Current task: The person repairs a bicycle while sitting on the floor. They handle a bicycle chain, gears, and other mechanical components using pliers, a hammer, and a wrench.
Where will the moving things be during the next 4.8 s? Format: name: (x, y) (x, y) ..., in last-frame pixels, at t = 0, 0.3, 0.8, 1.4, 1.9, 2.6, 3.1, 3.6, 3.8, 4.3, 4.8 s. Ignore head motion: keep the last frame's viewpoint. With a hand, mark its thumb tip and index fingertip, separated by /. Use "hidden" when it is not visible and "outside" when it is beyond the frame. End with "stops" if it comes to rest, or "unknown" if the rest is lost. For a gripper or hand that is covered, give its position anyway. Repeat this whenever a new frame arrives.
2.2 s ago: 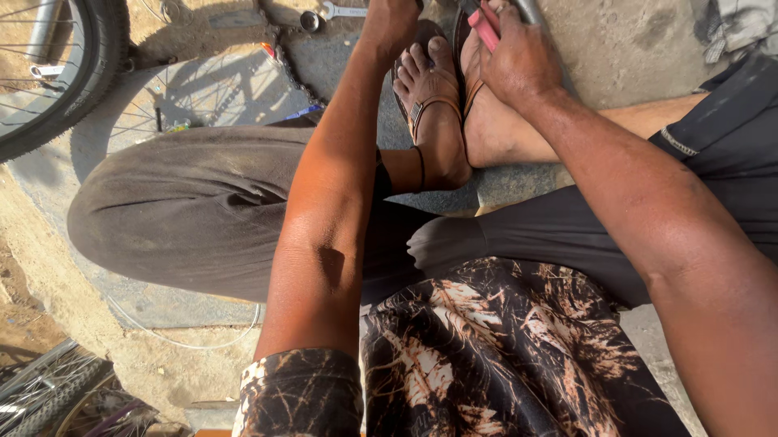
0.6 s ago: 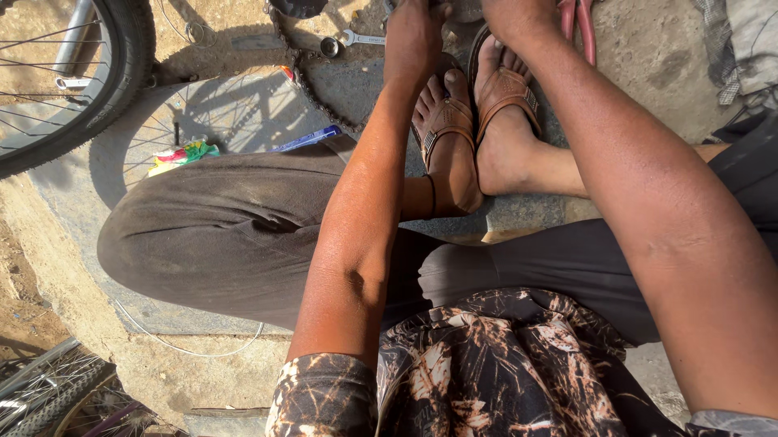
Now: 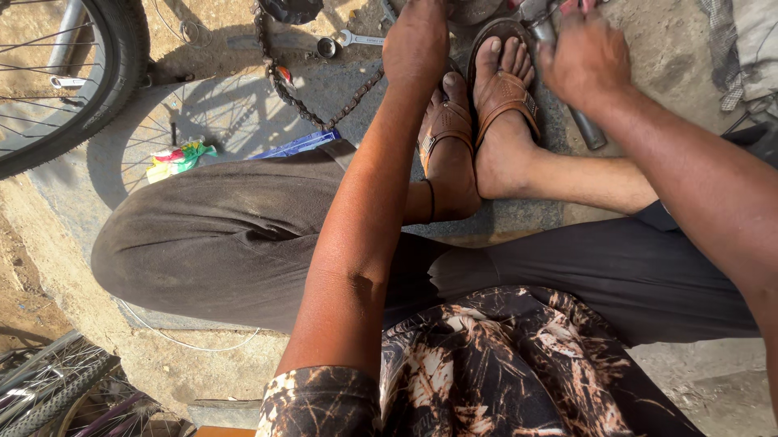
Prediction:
metal hammer: (562, 75) (562, 75) outside (613, 0) outside (539, 38) (516, 8) (546, 11) outside (564, 83) (564, 83)
long bicycle chain: (319, 121) (320, 123) (314, 117) (312, 121) (311, 113) (312, 107) (312, 104) (301, 102) (301, 109) (227, 87) (227, 87)
left hand: (437, 11)/(435, 4) (438, 7)/(430, 1) (441, 8)/outside (441, 9)/outside (442, 10)/outside (433, 13)/(432, 5) (443, 9)/outside (431, 9)/outside (434, 13)/(423, 3) (298, 143)/(282, 139) (427, 63)/(422, 46)
right hand: (542, 44)/(570, 20) (557, 82)/(589, 27) (540, 24)/(556, 14) (552, 16)/(550, 4) (519, 15)/(532, 6) (521, 37)/(537, 29) (504, 20)/(528, 5) (530, 33)/(545, 7) (580, 26)/(599, 1) outside outside

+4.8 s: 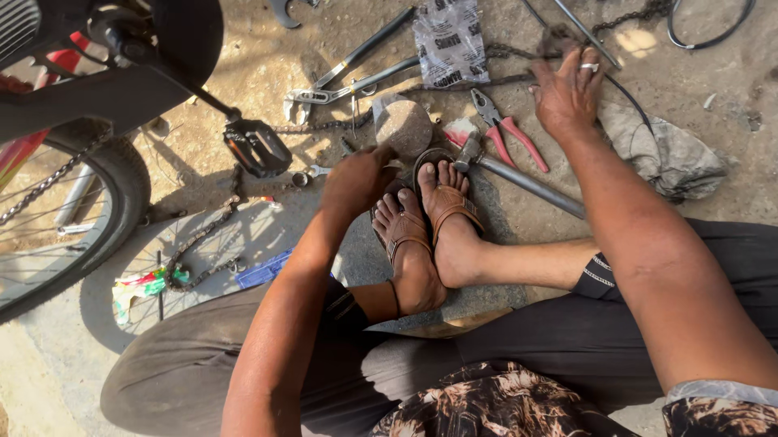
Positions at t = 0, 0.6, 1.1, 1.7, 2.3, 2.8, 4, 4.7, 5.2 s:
long bicycle chain: (235, 194) (254, 172) (352, 143) (352, 142) (349, 151) (352, 146) (345, 156) (317, 142) (317, 142)
round metal block: (405, 127) (405, 127) (405, 127) (405, 127) (405, 127) (405, 127) (506, 71) (420, 100) (415, 93)
printed plastic bag: (450, 42) (450, 42) (450, 42) (450, 42) (450, 42) (448, 3) (426, 22) (426, 22) hidden
clear plastic scrap: hidden hidden hidden (387, 71) (387, 71) (387, 71) (387, 71) (228, 128) (103, 173)
left hand: (396, 173)/(391, 159) (434, 205)/(444, 167) (368, 210)/(366, 206) (399, 187)/(397, 174) (400, 187)/(398, 168) (400, 196)/(401, 168) (416, 175)/(408, 168) (336, 25)/(348, 6) (116, 225)/(81, 199)
right hand: (532, 92)/(535, 66) (457, 218)/(457, 181) (429, 172)/(424, 163) (465, 105)/(462, 90) (420, 117)/(415, 97) (430, 68)/(411, 62) (520, 122)/(522, 44) (450, 146)/(432, 78) unknown

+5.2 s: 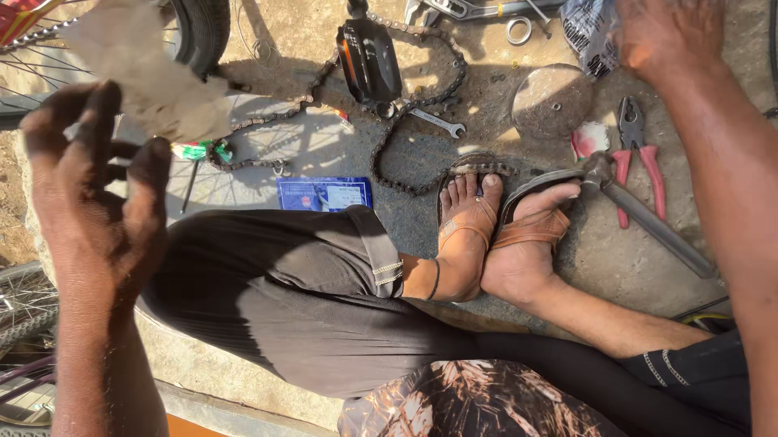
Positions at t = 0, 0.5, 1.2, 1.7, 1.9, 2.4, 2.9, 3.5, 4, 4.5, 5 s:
red-handled pliers: (635, 158) (635, 158) (676, 151) (628, 165) (654, 199) (678, 183) stops
metal hammer: (642, 216) (642, 216) (642, 216) (642, 216) (642, 216) (642, 216) (642, 216) (642, 216) (642, 216) (606, 198) (582, 170)
long bicycle chain: (407, 109) (407, 109) (405, 98) (406, 98) (405, 99) (401, 100) (402, 102) (398, 98) (399, 94) (383, 103) (375, 93)
clear plastic scrap: (146, 67) (149, 96) (152, 124) stops
small metal nut: hidden hidden hidden hidden hidden hidden hidden (526, 93) (535, 67) stops

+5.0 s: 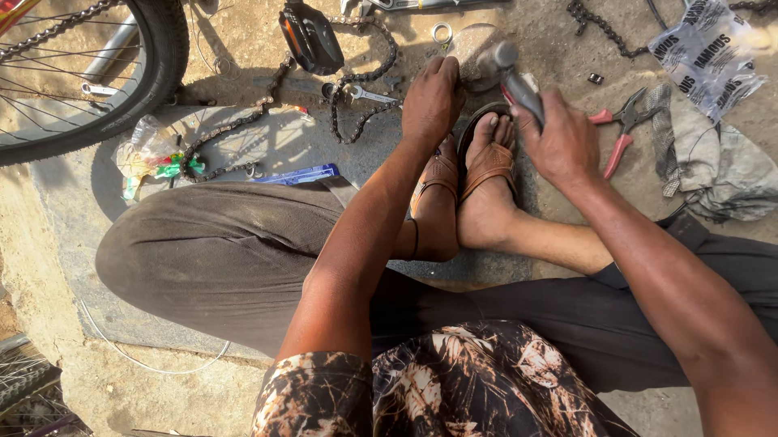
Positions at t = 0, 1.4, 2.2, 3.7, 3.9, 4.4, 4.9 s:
metal hammer: (520, 91) (518, 84) (532, 80) hidden hidden (586, 40) (586, 40)
long bicycle chain: (343, 85) (334, 82) (330, 82) stops
thin metal rod: hidden hidden hidden hidden hidden outside (515, 29)
left hand: (459, 89)/(450, 79) (467, 86)/(460, 69) (470, 83)/(463, 68) (460, 73)/(457, 63) (463, 74)/(459, 65) (463, 74)/(453, 60) (504, 10)/(508, 14)
right hand: (516, 108)/(539, 106) (521, 104)/(546, 94) (526, 100)/(548, 99) outside outside (560, 4)/outside (533, 69)/(543, 62)

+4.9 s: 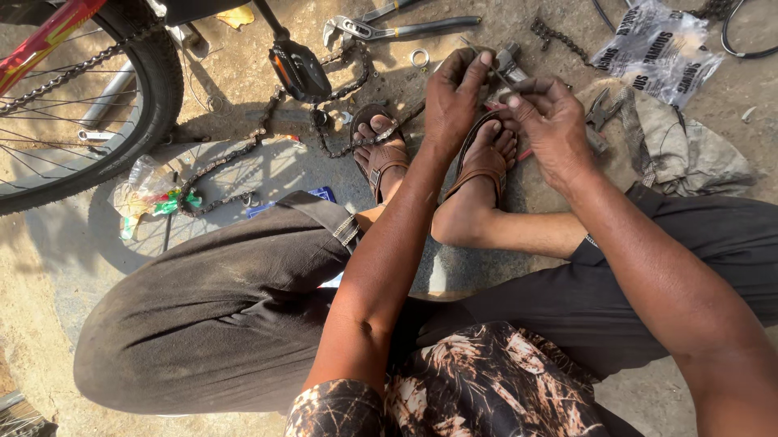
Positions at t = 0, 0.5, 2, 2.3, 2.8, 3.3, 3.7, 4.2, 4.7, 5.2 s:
red-handled pliers: (593, 124) (575, 125) (568, 133) (562, 152) (541, 187) (592, 164) (624, 80) (543, 119) stops
metal hammer: (515, 73) (515, 73) (515, 73) (515, 73) (515, 73) (515, 73) (515, 73) (526, 54) (468, 20) (460, 15)
thin metal rod: (496, 73) (494, 43) (510, 54) (493, 79) (497, 71) (502, 63) (435, 61) (440, 61) (447, 64) (447, 65)
left hand: (484, 53)/(489, 55) (492, 58)/(497, 47) (504, 68)/(502, 62) (519, 94)/(492, 82) (484, 111)/(473, 107) (501, 71)/(494, 65) (422, 64)/(422, 64) (430, 67)/(423, 67) (439, 71)/(425, 72) (439, 74)/(425, 71)
right hand: (516, 104)/(525, 96) (540, 132)/(611, 116) (508, 139)/(520, 128) (515, 142)/(527, 135) (505, 142)/(529, 131) (531, 121)/(531, 125) (532, 95)/(552, 59) (545, 89)/(559, 64) (492, 83)/(506, 43) (484, 82)/(500, 33)

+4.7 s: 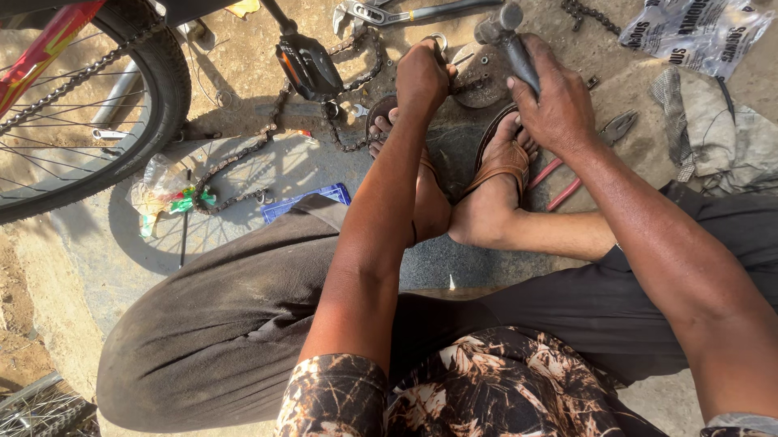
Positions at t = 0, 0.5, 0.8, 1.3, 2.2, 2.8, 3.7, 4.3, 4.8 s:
metal hammer: (517, 55) (505, 51) (498, 51) (489, 45) (574, 15) (510, 38) (514, 33) (490, 38) (485, 40)
right hand: (512, 80)/(527, 37) (502, 79)/(521, 27) (505, 70)/(527, 21) (506, 72)/(525, 23) (546, 46)/outside (515, 66)/(539, 16) (518, 52)/(536, 16) (511, 61)/(529, 18) (506, 67)/(526, 21)

